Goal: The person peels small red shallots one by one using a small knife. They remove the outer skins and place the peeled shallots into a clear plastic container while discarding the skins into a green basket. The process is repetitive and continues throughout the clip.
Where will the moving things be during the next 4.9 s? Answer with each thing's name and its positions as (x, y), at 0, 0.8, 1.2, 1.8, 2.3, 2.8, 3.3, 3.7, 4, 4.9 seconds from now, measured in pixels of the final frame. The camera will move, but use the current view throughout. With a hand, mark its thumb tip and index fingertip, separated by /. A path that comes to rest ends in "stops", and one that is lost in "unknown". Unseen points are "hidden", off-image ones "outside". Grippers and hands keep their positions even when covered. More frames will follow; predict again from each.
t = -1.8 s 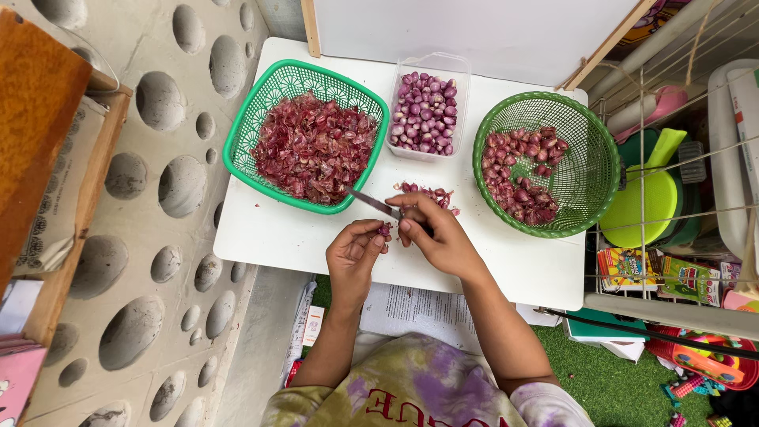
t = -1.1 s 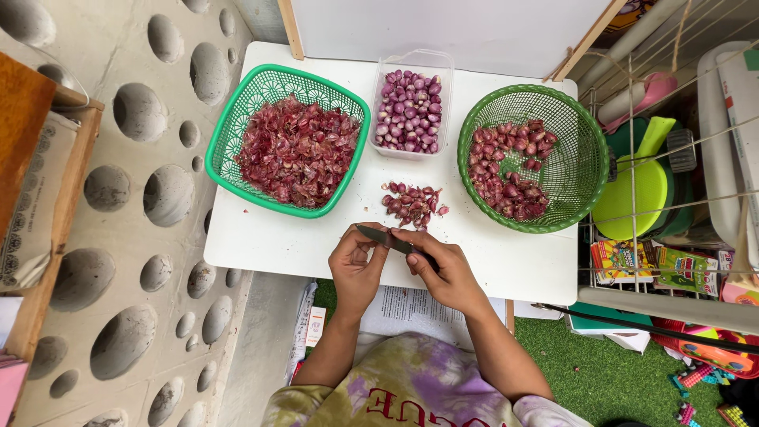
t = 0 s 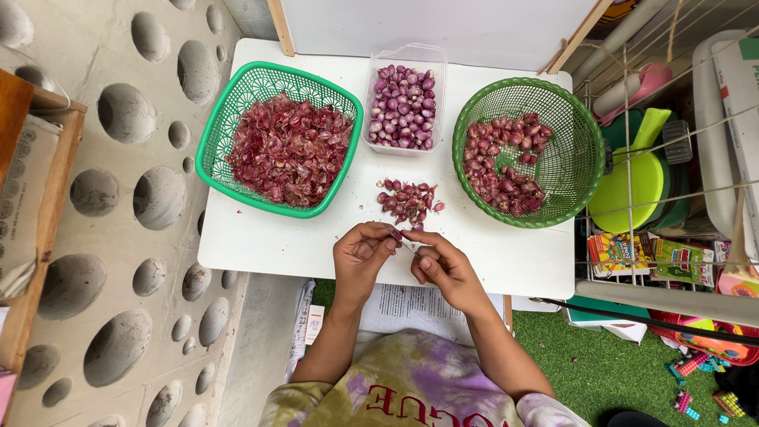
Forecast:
small kitchen knife: (410, 248) (429, 252) (433, 257) (433, 256) (438, 256) (441, 255) (429, 261) (429, 261) (430, 260) (450, 275)
small red shallot: (396, 235) (420, 241) (425, 243) (427, 248) (425, 246) (426, 247) (423, 247) (423, 246) (423, 246) (438, 261)
left hand: (392, 243)/(388, 235) (413, 245)/(409, 245) (418, 249)/(413, 248) (420, 251)/(413, 250) (419, 252)/(420, 238) (422, 253)/(423, 239) (419, 252)/(419, 241) (417, 252)/(417, 242) (417, 253)/(415, 246) (433, 263)/(437, 249)
right hand: (420, 262)/(407, 236) (436, 269)/(429, 241) (440, 269)/(432, 244) (440, 269)/(434, 246) (453, 269)/(437, 249) (455, 266)/(437, 249) (437, 276)/(430, 250) (438, 275)/(429, 252) (439, 275)/(432, 251) (462, 293)/(462, 261)

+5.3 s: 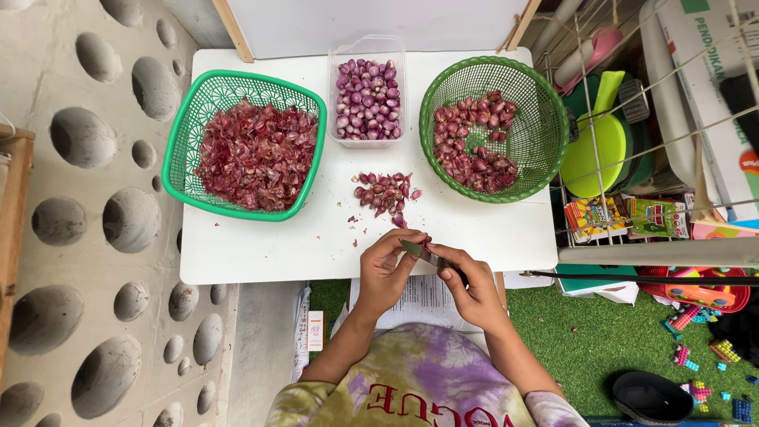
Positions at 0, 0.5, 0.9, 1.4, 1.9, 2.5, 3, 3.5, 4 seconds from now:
small kitchen knife: (432, 259) (428, 233) (299, 159) (270, 123) (437, 98) outside (481, 5) outside (419, 27)
small red shallot: (426, 243) (412, 234) (340, 223) (333, 210) (398, 128) (439, 47) (440, 41) (432, 44) (380, 69)
left hand: (418, 252)/(423, 237) (407, 241)/(410, 224) (339, 232)/(334, 219) (328, 217)/(322, 205) (395, 135)/(391, 126) (431, 52)/(428, 46) (434, 41)/(433, 33) (425, 33)/(428, 24) (378, 77)/(377, 62)
right hand: (439, 270)/(432, 248) (444, 249)/(427, 229) (333, 179)/(306, 155) (287, 148)/(292, 131) (404, 129)/(408, 119) (440, 47)/(444, 40) (446, 43)/(449, 29) (448, 43)/(455, 34) (402, 72)/(404, 62)

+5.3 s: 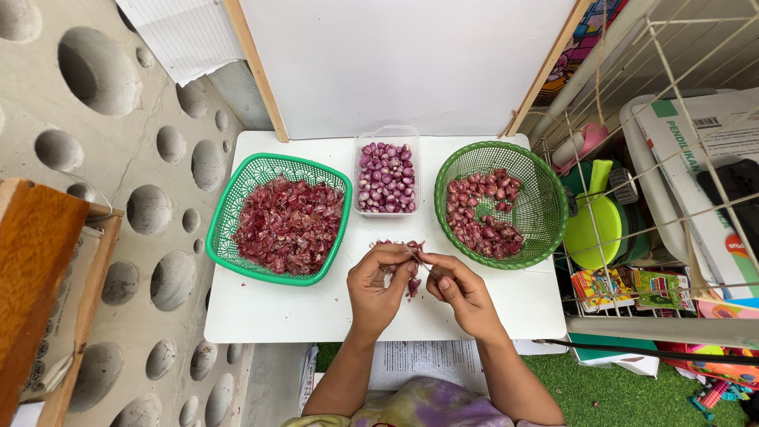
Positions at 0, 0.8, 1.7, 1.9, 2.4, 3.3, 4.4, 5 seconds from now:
small kitchen knife: (427, 266) (429, 264) (433, 280) (438, 273) (437, 276) (441, 272) (372, 215) (493, 278)
small red shallot: (415, 255) (420, 259) (425, 263) (425, 264) (430, 265) (422, 271) (377, 282) hidden
left hand: (410, 264)/(408, 258) (417, 266)/(413, 256) (415, 267)/(415, 258) (418, 266)/(421, 257) (424, 273)/(425, 259) (418, 277)/(423, 261) (380, 289)/(377, 276) (410, 259)/(405, 243)
right hand: (438, 279)/(421, 256) (441, 278)/(429, 258) (443, 292)/(435, 261) (451, 286)/(435, 263) (449, 290)/(437, 267) (457, 287)/(440, 266) (383, 234)/(364, 226) (493, 291)/(471, 279)

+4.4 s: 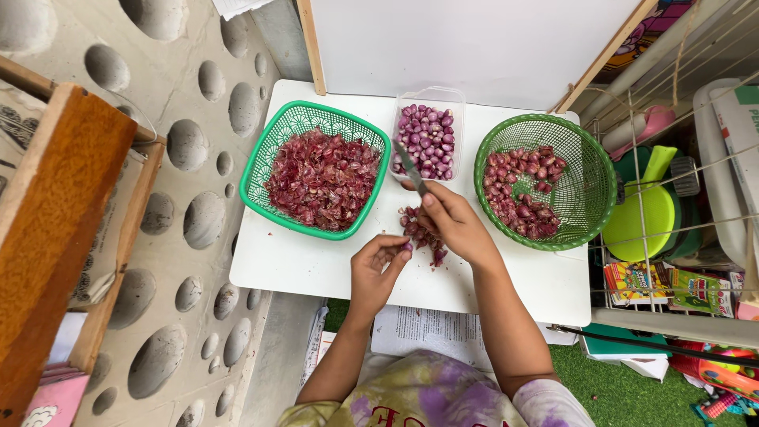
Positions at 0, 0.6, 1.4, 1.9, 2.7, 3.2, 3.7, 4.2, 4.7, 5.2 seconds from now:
small kitchen knife: (414, 176) (528, 258) (486, 293) (481, 299) (475, 298) (481, 296) (475, 306) (477, 302) (479, 295) (470, 287)
small red shallot: hidden hidden (452, 275) (466, 291) (473, 293) (479, 294) (480, 297) (482, 298) (472, 281) (461, 276)
left hand: (409, 252)/(408, 239) (443, 228)/(441, 210) (453, 279)/(448, 272) (464, 296)/(456, 291) (469, 298)/(462, 299) (476, 299)/(469, 299) (475, 303)/(470, 300) (474, 302)/(473, 298) (466, 286)/(469, 277) (461, 284)/(460, 263)
right hand: (424, 197)/(403, 186) (527, 271)/(503, 256) (494, 311)/(478, 285) (491, 311)/(474, 292) (477, 316)/(475, 293) (484, 312)/(485, 296) (481, 321)/(482, 300) (487, 314)/(483, 302) (487, 308)/(479, 284) (481, 300)/(469, 287)

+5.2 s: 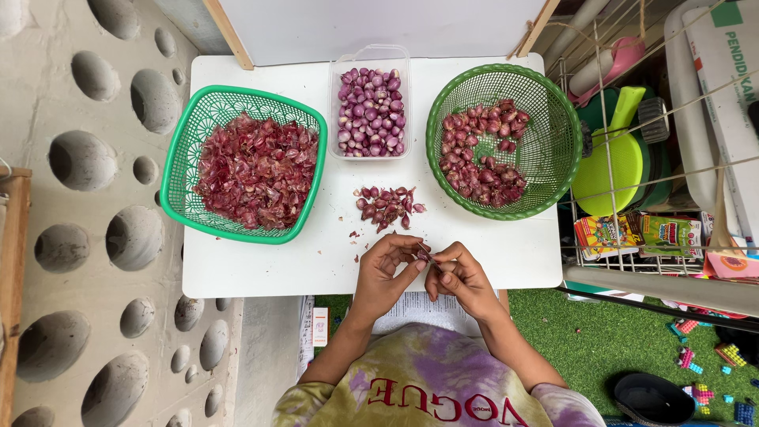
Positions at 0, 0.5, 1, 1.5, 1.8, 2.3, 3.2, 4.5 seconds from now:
small kitchen knife: (434, 263) (431, 277) (449, 277) (448, 269) (442, 270) (447, 260) (444, 253) (448, 258)
small red shallot: (422, 255) (418, 261) (431, 268) (433, 259) (435, 259) (434, 255) stops
right hand: (447, 275)/(434, 262) (443, 296)/(432, 268) (464, 293)/(448, 276) (464, 284)/(449, 258) (448, 286)/(437, 261) (459, 274)/(444, 260) (455, 268)/(444, 254) (456, 271)/(444, 248)

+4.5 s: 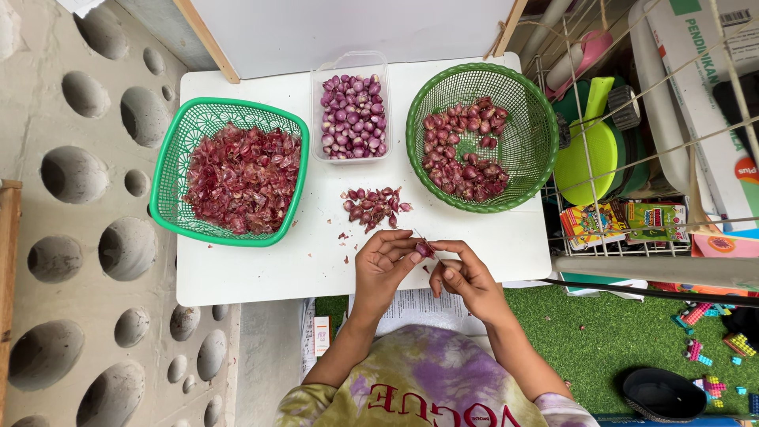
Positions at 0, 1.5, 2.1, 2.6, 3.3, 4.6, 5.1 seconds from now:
small kitchen knife: (435, 256) (433, 260) (426, 234) (289, 192) (284, 212) (301, 205) (327, 248)
small red shallot: (423, 249) (422, 249) (383, 248) (318, 255) (313, 253) (318, 245) (325, 243)
left hand: (417, 255)/(410, 234) (420, 256)/(411, 231) (383, 253)/(370, 233) (318, 261)/(302, 251) (313, 257)/(299, 248) (317, 250)/(308, 241) (325, 251)/(317, 247)
right hand: (443, 268)/(431, 247) (440, 272)/(429, 250) (437, 249)/(424, 229) (300, 208)/(280, 184) (306, 226)/(292, 192) (318, 215)/(311, 191) (346, 260)/(325, 237)

